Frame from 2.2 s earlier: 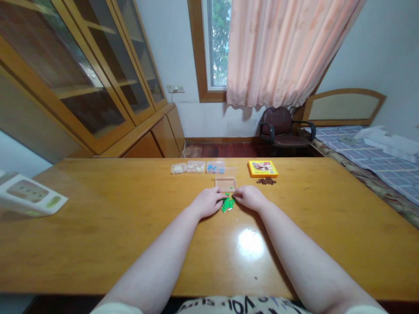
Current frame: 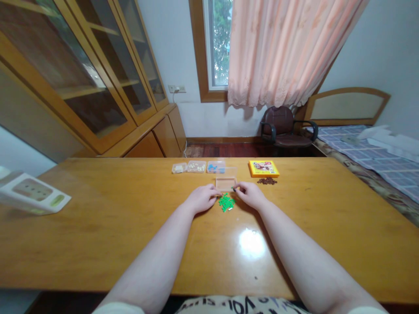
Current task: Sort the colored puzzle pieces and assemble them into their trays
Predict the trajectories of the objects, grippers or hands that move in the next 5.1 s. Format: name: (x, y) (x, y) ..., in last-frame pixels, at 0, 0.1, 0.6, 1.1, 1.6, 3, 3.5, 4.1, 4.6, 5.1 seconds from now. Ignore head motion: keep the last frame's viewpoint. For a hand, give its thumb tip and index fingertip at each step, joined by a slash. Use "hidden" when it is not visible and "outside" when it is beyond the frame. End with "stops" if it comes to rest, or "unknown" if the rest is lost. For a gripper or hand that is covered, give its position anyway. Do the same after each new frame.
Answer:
small green puzzle piece: hidden hidden hidden hidden hidden (235, 194) (235, 185) (234, 187) hidden hidden
small green puzzle piece: hidden hidden hidden hidden hidden hidden hidden hidden (222, 198) (220, 183)
left hand: (216, 197)/(222, 196) (216, 198)/(222, 197) (216, 196)/(217, 196) (218, 187)/(219, 185) (206, 206)/(204, 202) (221, 201)/(223, 202) (222, 204)/(224, 205) (218, 192)/(220, 191) (222, 201)/(224, 201) (220, 190)/(222, 185)
right hand: (235, 191)/(234, 190) (235, 194)/(235, 197) (238, 196)/(239, 198) (238, 200)/(236, 201) (238, 200)/(237, 203) (238, 198)/(237, 200) (237, 186)/(235, 185) (235, 196)/(233, 198) (235, 195)/(235, 198) (237, 202)/(238, 202)

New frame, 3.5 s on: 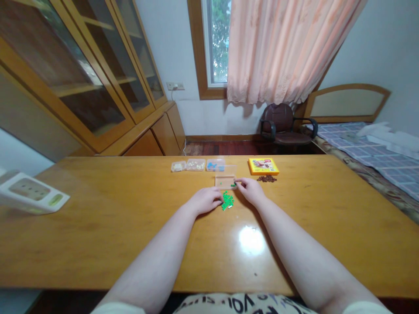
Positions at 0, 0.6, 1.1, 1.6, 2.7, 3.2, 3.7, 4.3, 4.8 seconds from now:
small green puzzle piece: hidden hidden (222, 196) (220, 181) (218, 180) (218, 180) (218, 180) hidden hidden
left hand: (222, 202)/(224, 203) (218, 191)/(220, 189) (222, 199)/(224, 199) (219, 188)/(221, 183) (218, 197)/(219, 197) (217, 192)/(218, 192) (217, 196)/(219, 196) (217, 186)/(219, 184) (220, 196)/(221, 195)
right hand: (236, 184)/(235, 183) (235, 194)/(233, 196) (234, 193)/(234, 196) (237, 200)/(237, 200) (238, 183)/(236, 182) (233, 193)/(230, 194) (232, 199)/(226, 198) (232, 200)/(225, 198) (229, 197)/(228, 197)

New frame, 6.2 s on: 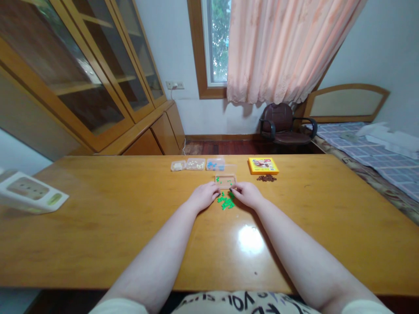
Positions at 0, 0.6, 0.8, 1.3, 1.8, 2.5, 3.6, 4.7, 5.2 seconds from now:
small green puzzle piece: hidden hidden hidden (233, 195) (233, 195) (235, 183) hidden hidden hidden
left hand: (218, 194)/(219, 194) (217, 184)/(219, 180) (220, 191)/(222, 191) (221, 200)/(227, 199) (222, 199)/(228, 198) (227, 202)/(229, 202) (218, 186)/(219, 181) (221, 200)/(221, 201) (217, 186)/(219, 183)
right hand: (232, 190)/(231, 192) (235, 195)/(236, 198) (238, 195)/(240, 200) (237, 200)/(236, 200) (236, 198)/(236, 200) (237, 184)/(235, 183) (228, 204)/(227, 205) (237, 182)/(234, 182) (229, 193)/(228, 196)

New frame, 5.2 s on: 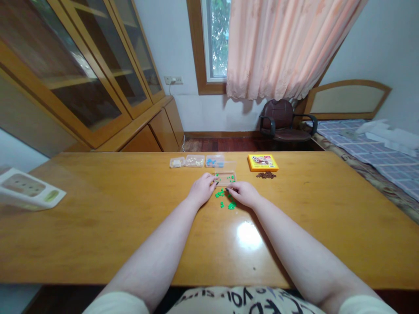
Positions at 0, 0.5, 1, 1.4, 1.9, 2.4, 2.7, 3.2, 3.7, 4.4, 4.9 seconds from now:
small green puzzle piece: hidden hidden hidden hidden (222, 195) (223, 195) (235, 178) hidden hidden hidden hidden
left hand: (216, 183)/(218, 180) (217, 189)/(218, 188) (215, 192)/(217, 191) (215, 194)/(220, 194) (214, 192)/(217, 191) (214, 191)/(215, 191) (216, 188)/(217, 189) (215, 182)/(218, 179) (225, 206)/(233, 205) (227, 201)/(228, 201) (225, 198)/(225, 198)
right hand: (228, 190)/(227, 193) (230, 193)/(223, 191) (231, 189)/(229, 190) (228, 197)/(223, 195) (225, 199)/(221, 197) (225, 196)/(224, 196) (236, 180)/(235, 180) (234, 196)/(231, 196) stops

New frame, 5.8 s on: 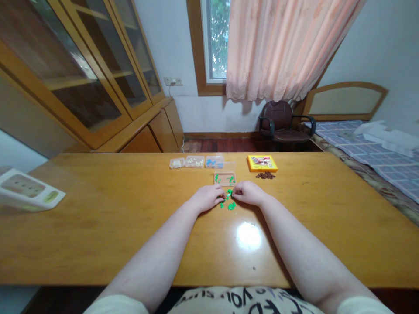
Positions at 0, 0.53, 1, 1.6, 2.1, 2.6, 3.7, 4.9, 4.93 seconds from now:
small green puzzle piece: (232, 194) (234, 180) hidden hidden hidden hidden hidden hidden hidden
small green puzzle piece: hidden hidden hidden (231, 204) (232, 180) hidden hidden hidden hidden
left hand: (223, 200)/(225, 199) (224, 197)/(224, 197) (217, 184)/(220, 179) (226, 208)/(229, 202) (226, 206)/(228, 202) (222, 200)/(223, 199) (224, 199)/(225, 199) (219, 203)/(221, 199) (219, 204)/(221, 200)
right hand: (233, 196)/(233, 198) (236, 182)/(234, 181) (236, 205)/(232, 205) (234, 204)/(231, 204) (235, 182)/(233, 180) (230, 201)/(227, 203) (228, 197)/(230, 200) (228, 203)/(225, 200) (227, 204)/(224, 201)

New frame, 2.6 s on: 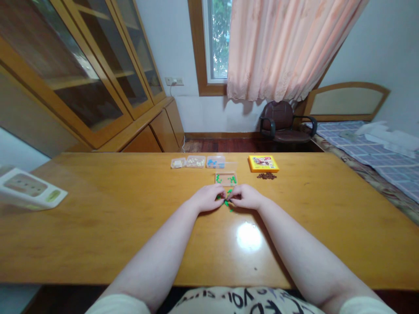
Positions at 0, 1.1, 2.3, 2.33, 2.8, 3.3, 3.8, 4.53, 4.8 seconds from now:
small green puzzle piece: hidden hidden hidden hidden (225, 203) (232, 183) (235, 180) hidden hidden
right hand: (231, 201)/(228, 203) (229, 197)/(231, 200) (229, 203)/(226, 201) (228, 204)/(225, 201) (228, 204)/(225, 205) (233, 186)/(233, 187) (237, 180)/(237, 182) (234, 183)/(234, 187) (235, 193)/(231, 192)

